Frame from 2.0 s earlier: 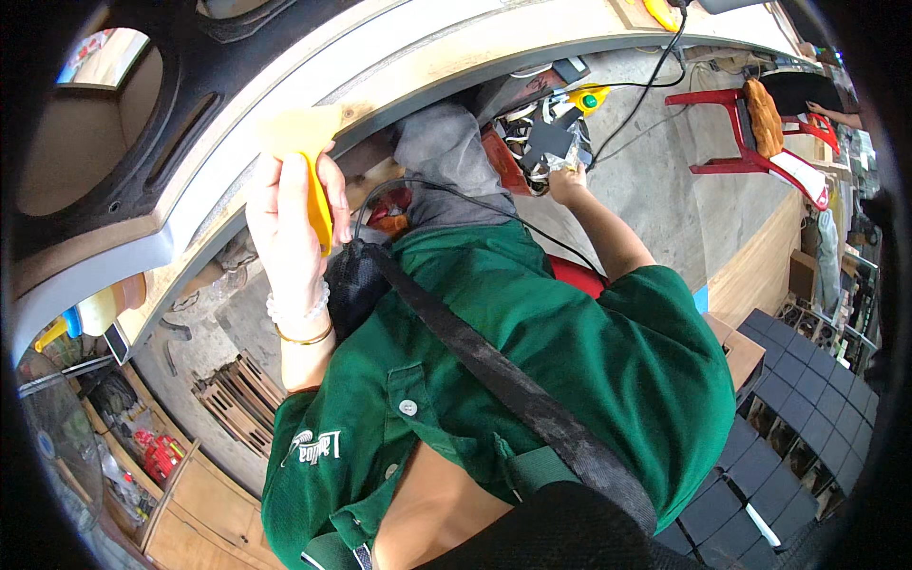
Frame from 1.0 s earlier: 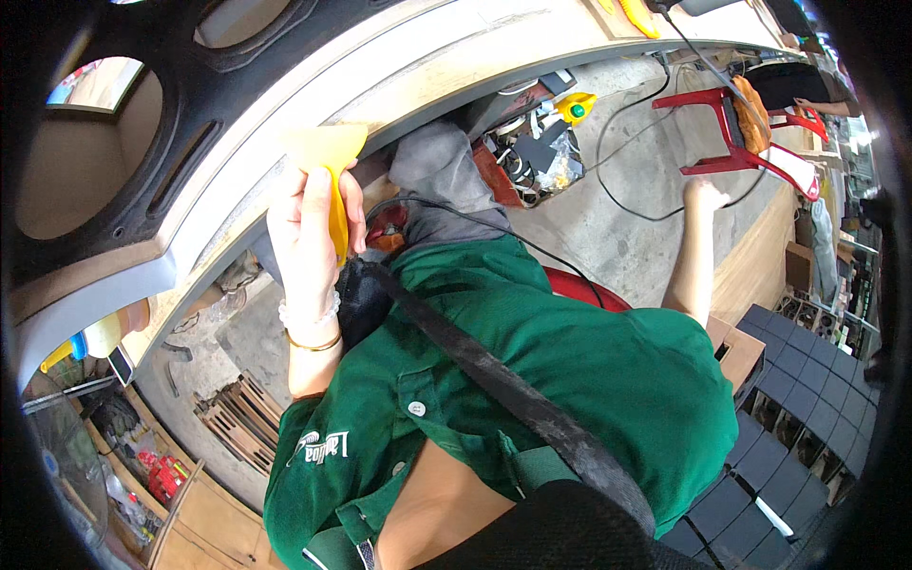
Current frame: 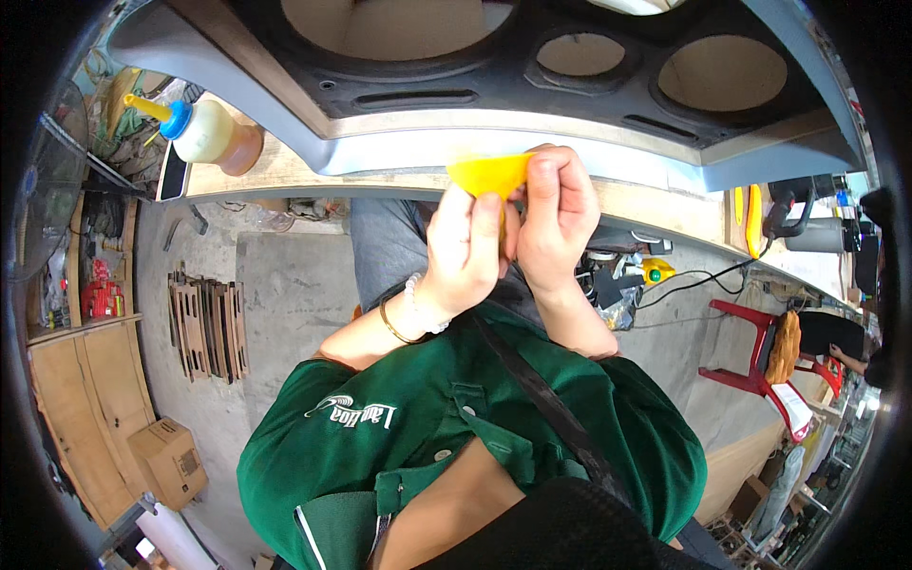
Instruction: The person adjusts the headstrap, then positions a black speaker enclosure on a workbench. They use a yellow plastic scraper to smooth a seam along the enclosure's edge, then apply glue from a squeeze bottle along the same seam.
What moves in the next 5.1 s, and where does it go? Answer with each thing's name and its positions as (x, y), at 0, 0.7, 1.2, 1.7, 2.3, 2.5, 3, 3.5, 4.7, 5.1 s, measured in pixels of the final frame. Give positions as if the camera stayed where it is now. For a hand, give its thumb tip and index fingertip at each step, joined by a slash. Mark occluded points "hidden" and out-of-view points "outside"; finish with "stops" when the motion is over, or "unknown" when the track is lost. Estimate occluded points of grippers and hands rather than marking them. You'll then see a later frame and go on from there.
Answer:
yellow plastic scraper: (492, 185) (482, 176) (503, 195) (514, 212) (535, 193) (545, 194) (529, 193) (522, 210) (507, 210) (521, 208)
left hand: (494, 200)/(509, 176) (477, 181)/(504, 176) (508, 220)/(506, 224) (509, 237)/(507, 238) (516, 223)/(521, 206) (526, 228)/(529, 205) (512, 195)/(532, 163) (507, 203)/(525, 176) (500, 217)/(512, 192) (502, 213)/(518, 189)
right hand: (541, 158)/(522, 172) (559, 158)/(544, 147) (513, 174)/(495, 174) (526, 188)/(513, 195) (512, 203)/(525, 164) (517, 196)/(519, 190) (538, 220)/(514, 131) (527, 219)/(506, 171) (540, 191)/(485, 174) (525, 203)/(493, 182)

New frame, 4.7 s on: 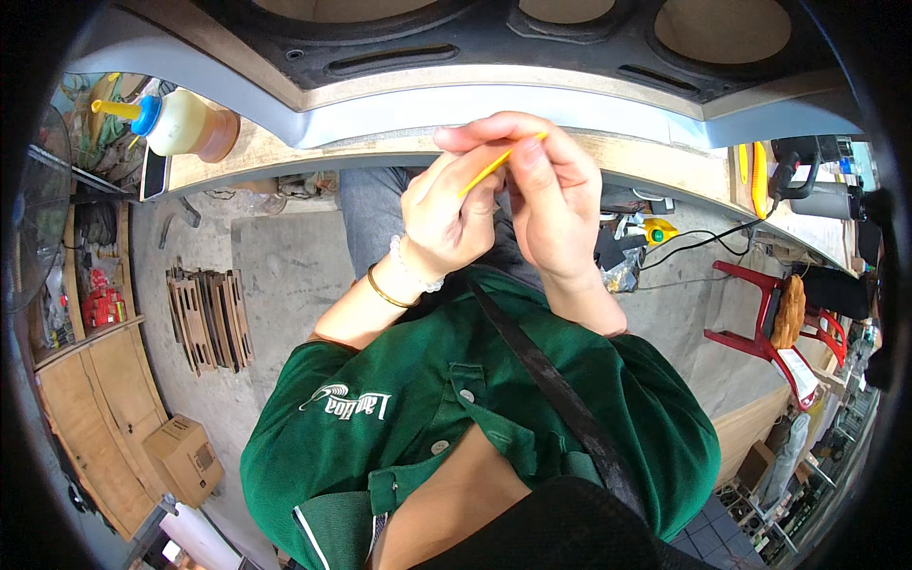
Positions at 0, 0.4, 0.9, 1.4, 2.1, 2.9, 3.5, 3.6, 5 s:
yellow plastic scraper: (496, 164) (511, 160) (498, 164) (483, 144) (492, 127) (475, 128) (481, 117) (481, 127) (491, 128)
left hand: (490, 173)/(501, 145) (492, 168)/(507, 141) (471, 163)/(508, 121) (458, 153)/(493, 106) (474, 145)/(493, 91) (455, 120)/(501, 121) (478, 137)/(491, 126) (482, 152)/(492, 132) (480, 149)/(499, 124)
right hand: (531, 139)/(469, 125) (515, 152)/(478, 133) (551, 152)/(495, 90) (544, 154)/(512, 125) (584, 172)/(576, 153) (592, 183)/(584, 147) (501, 115)/(485, 96) (501, 115)/(483, 102) (535, 110)/(500, 117)

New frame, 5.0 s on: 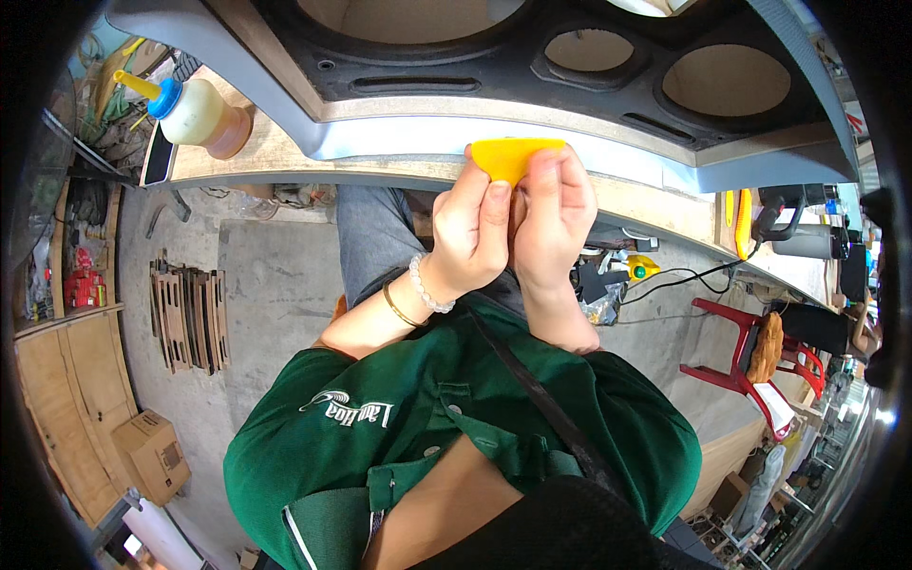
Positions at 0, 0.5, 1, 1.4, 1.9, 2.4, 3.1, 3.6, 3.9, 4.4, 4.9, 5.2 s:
yellow plastic scraper: (506, 165) (501, 166) (497, 180) (509, 187) (510, 171) (522, 195) (505, 180) (508, 191) (523, 202) (494, 160) (503, 175) (513, 180)
left hand: (495, 185)/(512, 162) (490, 186)/(510, 189) (487, 208)/(499, 181) (498, 216)/(509, 197) (492, 184)/(513, 199) (510, 214)/(520, 206) (497, 201)/(515, 188) (498, 214)/(508, 202) (509, 221)/(519, 209) (478, 174)/(510, 181) (486, 204)/(492, 192) (494, 208)/(500, 197)
right hand: (549, 153)/(515, 156) (534, 163)/(514, 136) (525, 166)/(503, 162) (540, 172)/(521, 173) (597, 147)/(568, 121) (554, 150)/(524, 170) (532, 163)/(518, 151) (539, 180)/(530, 169) (559, 175)/(548, 175) (608, 156)/(595, 139) (514, 172)/(500, 147) (514, 172)/(505, 153)

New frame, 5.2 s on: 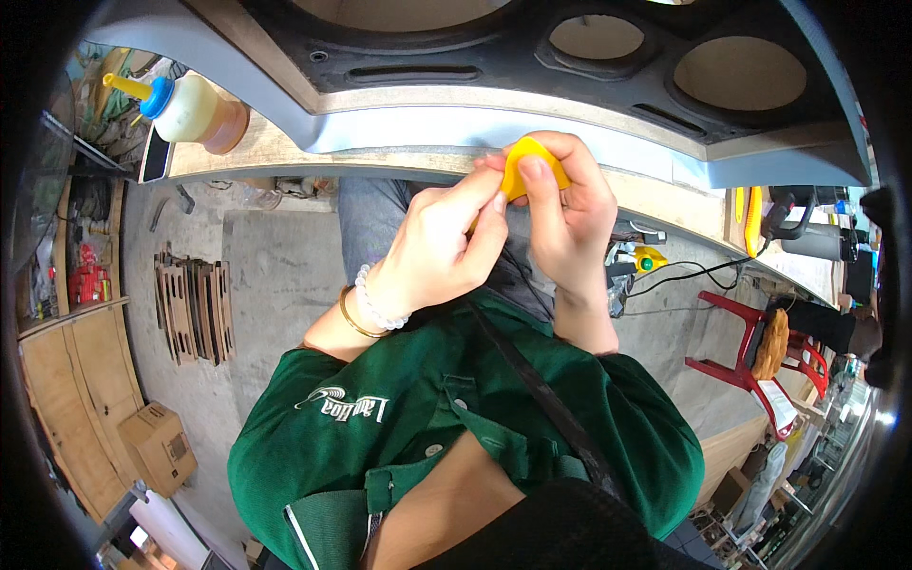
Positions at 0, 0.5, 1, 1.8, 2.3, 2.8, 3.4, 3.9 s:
yellow plastic scraper: (517, 174) (536, 176) (543, 181) (540, 187) (543, 191) (541, 188) (528, 185) (524, 179)
left hand: (497, 203)/(503, 192) (520, 209)/(533, 186) (521, 214)/(526, 203) (520, 229)/(538, 190) (522, 226)/(531, 211) (520, 225)/(530, 206) (500, 214)/(518, 214) (503, 208)/(513, 205)
right hand: (518, 166)/(509, 145) (542, 170)/(534, 152) (550, 179)/(543, 157) (547, 176)/(539, 166) (545, 180)/(534, 164) (561, 174)/(548, 179) (531, 251)/(555, 126) (534, 169)/(517, 153)

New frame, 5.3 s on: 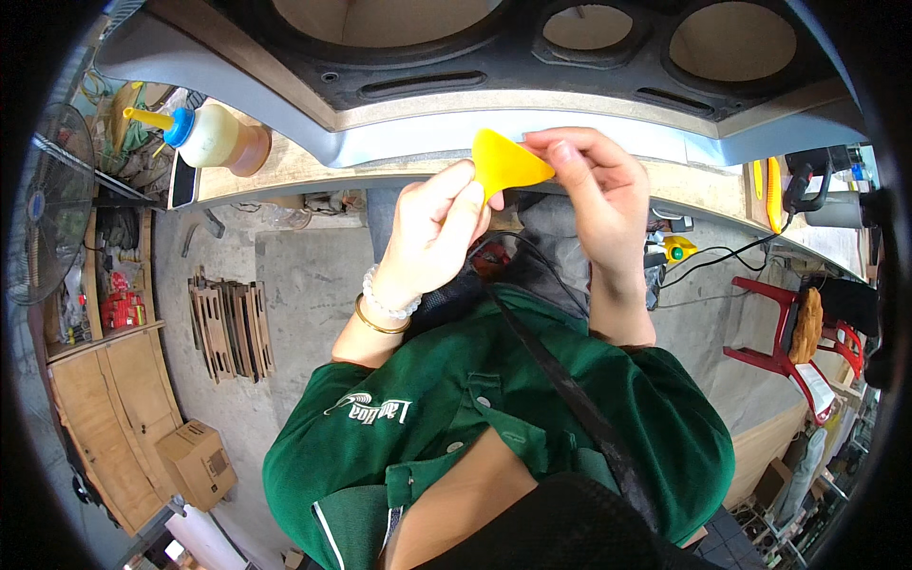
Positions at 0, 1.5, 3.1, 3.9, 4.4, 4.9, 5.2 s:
yellow plastic scraper: (499, 171) (490, 183) (603, 133) (583, 142) (603, 154) (584, 182) (616, 201)
glue squeeze bottle with blue cap: (214, 138) (214, 138) (214, 138) (197, 139) (260, 201) (333, 165) (435, 167)
right hand: (560, 148)/(533, 142) (543, 203)/(556, 170) (584, 124)/(583, 122) (559, 127)/(563, 127) (623, 130)/(579, 95) (521, 168)/(518, 126) (588, 167)/(547, 135)

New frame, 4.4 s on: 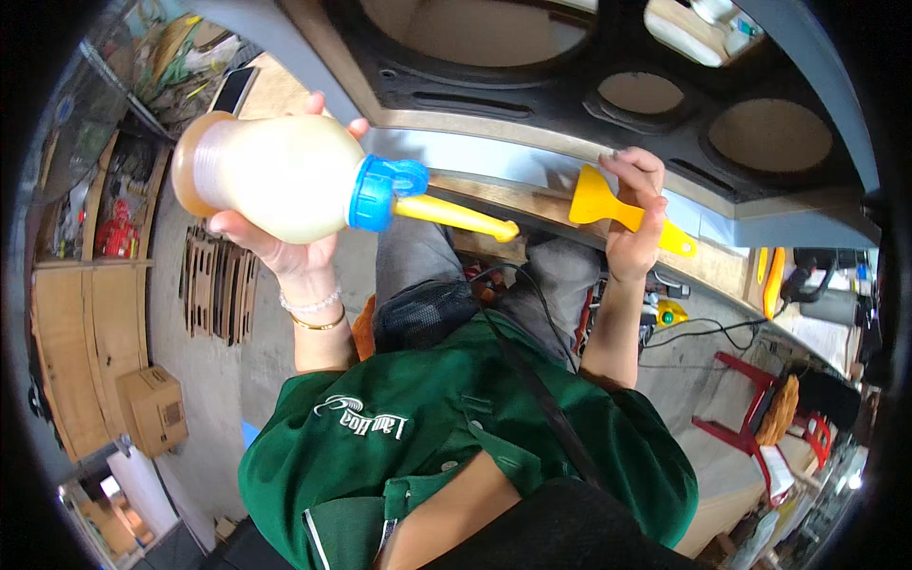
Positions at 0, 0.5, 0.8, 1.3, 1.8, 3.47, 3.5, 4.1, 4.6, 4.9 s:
yellow plastic scraper: (624, 214) (602, 239) (629, 264) (654, 241) (630, 222) (619, 263) (619, 265) (607, 271) (635, 270) (646, 278)
glue squeeze bottle with blue cap: (292, 177) (374, 162) (472, 190) (459, 179) (456, 195) (433, 275) (433, 275) (426, 296) (439, 284) (438, 280)
left hand: (200, 238)/(278, 104) (280, 194)/(379, 105) (389, 191)/(465, 163) (384, 200)/(455, 151) (408, 237)/(444, 146) (387, 274)/(490, 247) (388, 276)/(489, 250) (385, 243)/(484, 307) (399, 304)/(484, 256) (398, 325)/(476, 262)
right hand: (649, 197)/(617, 154) (548, 212)/(556, 172) (612, 228)/(582, 189) (734, 253)/(608, 151) (698, 181)/(626, 173) (557, 267)/(549, 248) (552, 269)/(548, 248) (525, 288)/(528, 250) (562, 282)/(563, 255) (574, 280)/(583, 260)

